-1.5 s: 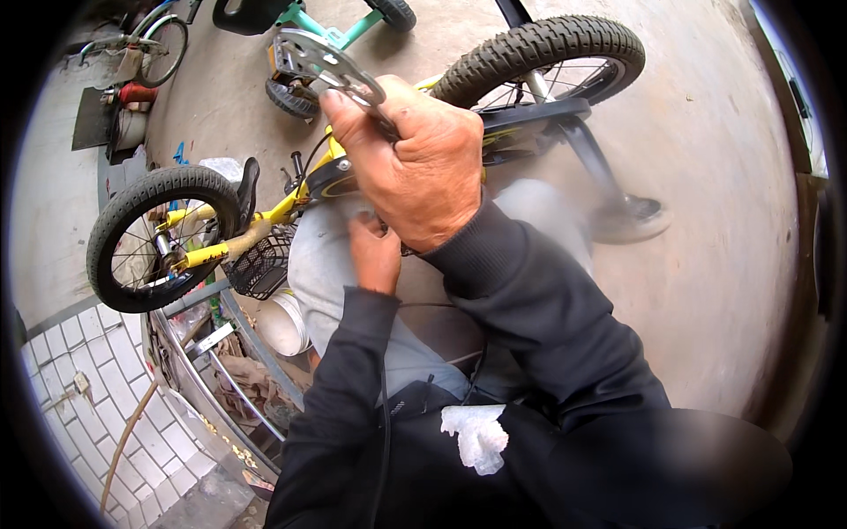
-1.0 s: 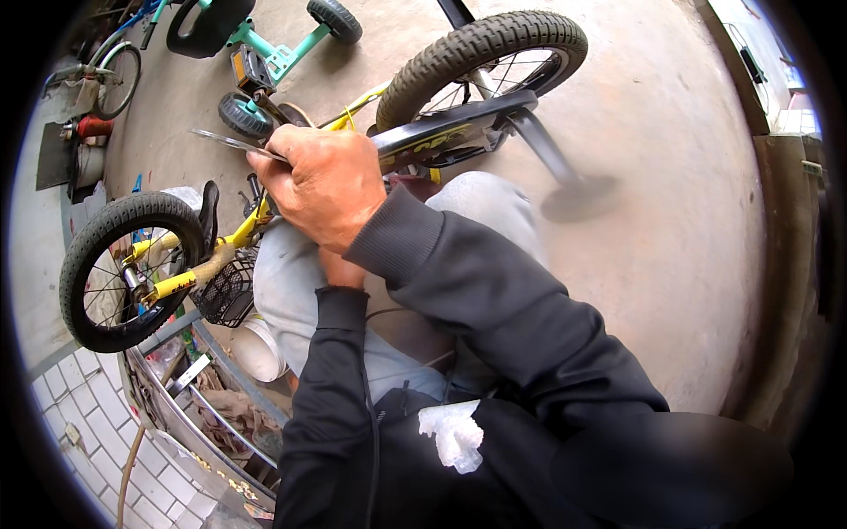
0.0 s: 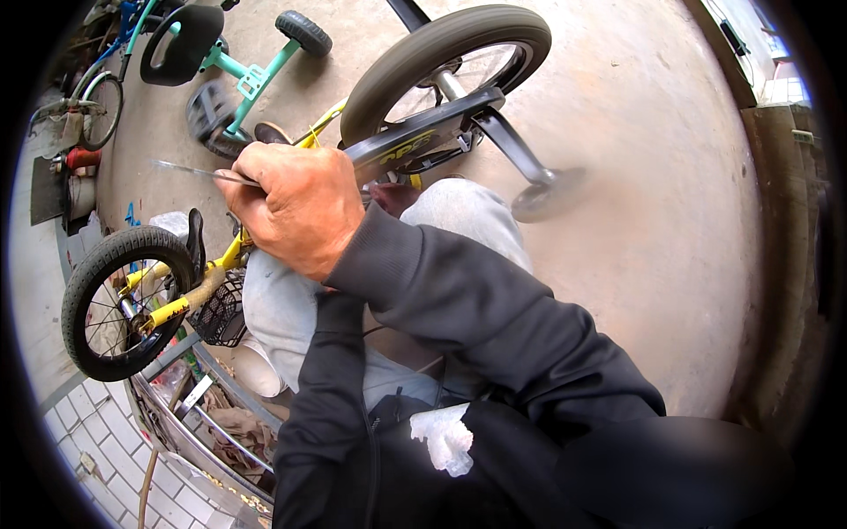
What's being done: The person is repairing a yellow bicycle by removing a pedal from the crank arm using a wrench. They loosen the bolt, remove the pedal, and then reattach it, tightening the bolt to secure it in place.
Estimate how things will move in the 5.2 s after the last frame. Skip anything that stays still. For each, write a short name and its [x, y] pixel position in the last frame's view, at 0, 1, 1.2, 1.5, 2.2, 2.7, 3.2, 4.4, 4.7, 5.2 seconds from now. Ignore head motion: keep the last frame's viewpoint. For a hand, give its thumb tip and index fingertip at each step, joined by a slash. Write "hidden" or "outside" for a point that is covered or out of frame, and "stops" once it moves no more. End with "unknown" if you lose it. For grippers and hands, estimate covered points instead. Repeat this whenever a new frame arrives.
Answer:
flat metal multi-hole wrench: [222, 177] [222, 164] [222, 159] [223, 164] [216, 198] [219, 202] [329, 78] [368, 37] [379, 33] [376, 44]
black bicycle pedal: hidden hidden hidden [296, 279] hidden hidden [345, 246] [344, 250] [377, 225] [386, 215]
left hand: [351, 230]/[335, 218] [362, 212]/[358, 202] [355, 212]/[353, 201] [301, 251]/[299, 235] [318, 237]/[315, 233] [357, 212]/[356, 201] [344, 236]/[345, 235] [340, 243]/[346, 243] [380, 218]/[383, 210] [386, 214]/[391, 208]
right hand: [230, 179]/[255, 183] [238, 169]/[261, 174] [237, 170]/[261, 174] [233, 177]/[263, 181] [235, 208]/[257, 206] [238, 213]/[260, 210] [288, 115]/[300, 127] [318, 73]/[330, 87] [332, 61]/[339, 83] [331, 62]/[339, 90]

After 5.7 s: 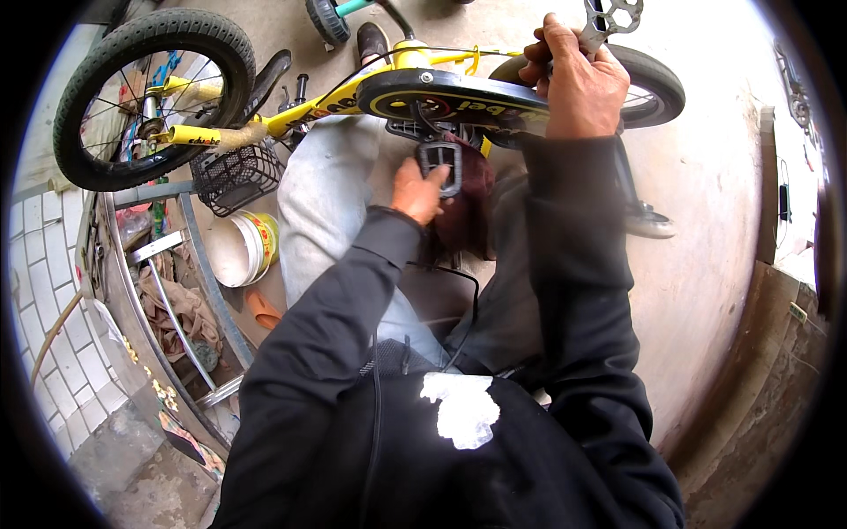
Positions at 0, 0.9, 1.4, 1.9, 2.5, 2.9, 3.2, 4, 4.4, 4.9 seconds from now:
flat metal multi-hole wrench: [601, 26] [592, 20] [571, 16] [612, 35] [594, 27] [609, 31] [601, 30] [642, 239] [581, 288] [582, 279]
black bicycle pedal: [439, 168] [370, 174] [457, 169] [424, 155] [437, 167] [462, 154] [373, 162] [413, 143] [389, 162] [349, 168]
left hand: [444, 165]/[439, 165] [377, 167]/[370, 170] [458, 163]/[459, 169] [415, 155]/[432, 154] [437, 171]/[437, 173] [453, 163]/[463, 157] [366, 169]/[379, 168] [408, 150]/[421, 146] [396, 163]/[391, 170] [355, 170]/[356, 174]
right hand: [550, 20]/[541, 34] [548, 14]/[542, 35] [529, 7]/[521, 28] [578, 20]/[565, 32] [560, 17]/[550, 28] [573, 17]/[567, 31] [567, 21]/[556, 30] [579, 226]/[558, 228] [560, 285]/[555, 287] [565, 269]/[565, 272]

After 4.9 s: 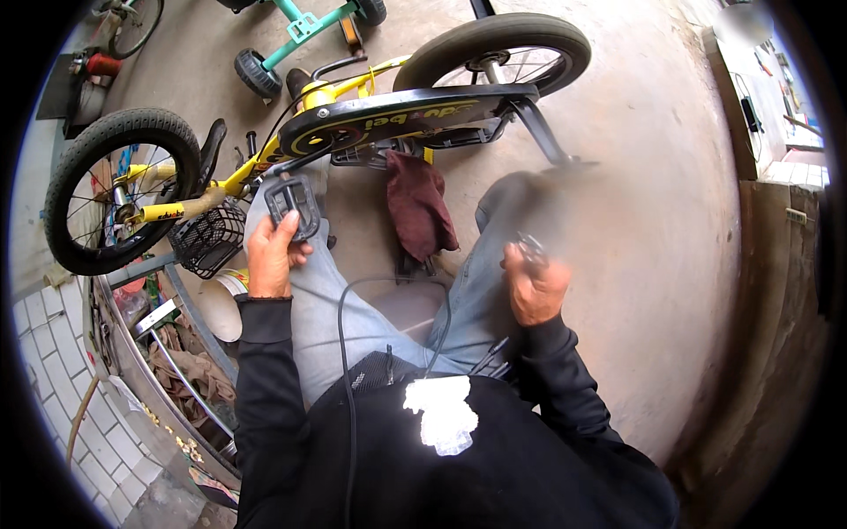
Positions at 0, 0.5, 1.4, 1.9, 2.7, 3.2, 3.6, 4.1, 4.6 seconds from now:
flat metal multi-hole wrench: [531, 251] [521, 169] [489, 169] [490, 162] [479, 161] [463, 160] [462, 152] [449, 152] [403, 157]
black bicycle pedal: [292, 209] [393, 188] [297, 212] [403, 172] [304, 222] [373, 196] [393, 179] stops
left hand: [297, 210]/[301, 213] [397, 211]/[403, 209] [296, 220]/[288, 221] [398, 198]/[388, 188] [292, 217]/[285, 214] [365, 195]/[356, 193] [387, 181]/[385, 189] [300, 259]/[302, 263] [248, 317]/[226, 304]
right hand: [510, 247]/[512, 249] [495, 164]/[492, 155] [480, 166]/[473, 170] [474, 163]/[466, 170] [467, 166]/[462, 168] [459, 167]/[460, 176] [454, 164]/[449, 173] [438, 168]/[437, 176] [438, 199]/[443, 202]

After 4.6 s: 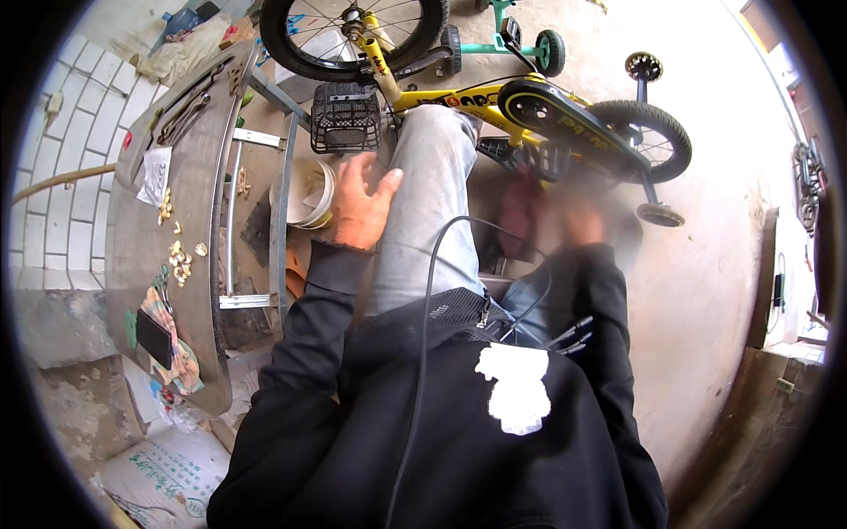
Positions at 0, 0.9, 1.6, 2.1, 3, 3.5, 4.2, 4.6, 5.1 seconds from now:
flat metal multi-hole wrench: [553, 164] [528, 223] [514, 237] hidden hidden hidden [610, 162] [471, 177] [411, 167]
maroon cloth: [520, 209] [520, 211] [514, 227] [516, 251] stops
left hand: [396, 175]/[372, 157] [400, 150]/[378, 124] [395, 148]/[373, 123] [408, 146]/[384, 121] [413, 148]/[398, 128] [364, 170]/[362, 173] [377, 107]/[359, 106] [416, 136]/[423, 142] [392, 154]/[401, 164]
right hand: [561, 206]/[560, 212] [524, 233]/[536, 231] [517, 249]/[522, 250] [517, 282]/[521, 279] [531, 227]/[544, 226] [578, 169]/[576, 180] [595, 162]/[588, 171] [462, 142]/[452, 152] [439, 179]/[435, 194]

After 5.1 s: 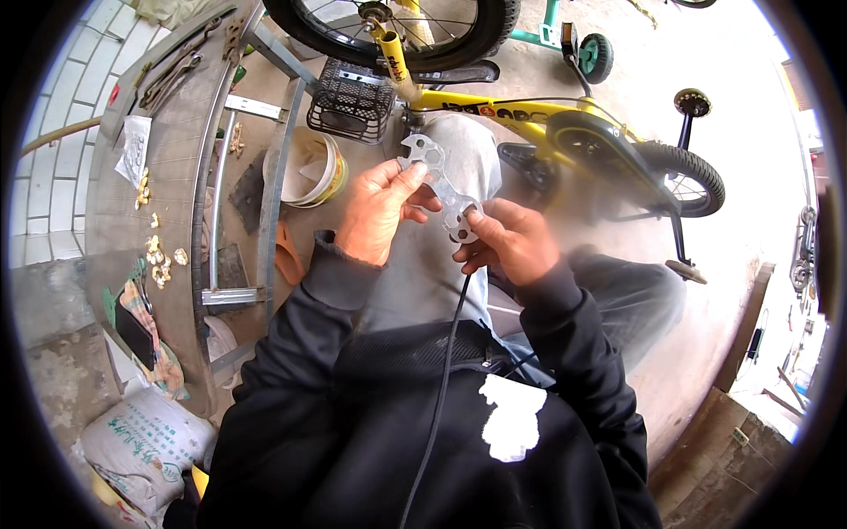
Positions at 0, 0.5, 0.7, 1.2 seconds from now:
flat metal multi-hole wrench: [441, 188] [238, 140] [185, 143] hidden
left hand: [420, 168]/[428, 179] [238, 138]/[248, 145] [186, 138]/[189, 153] [157, 146]/[160, 164]
right hand: [473, 212]/[462, 224] [515, 222]/[504, 226] [562, 221]/[552, 223] [613, 218]/[602, 219]

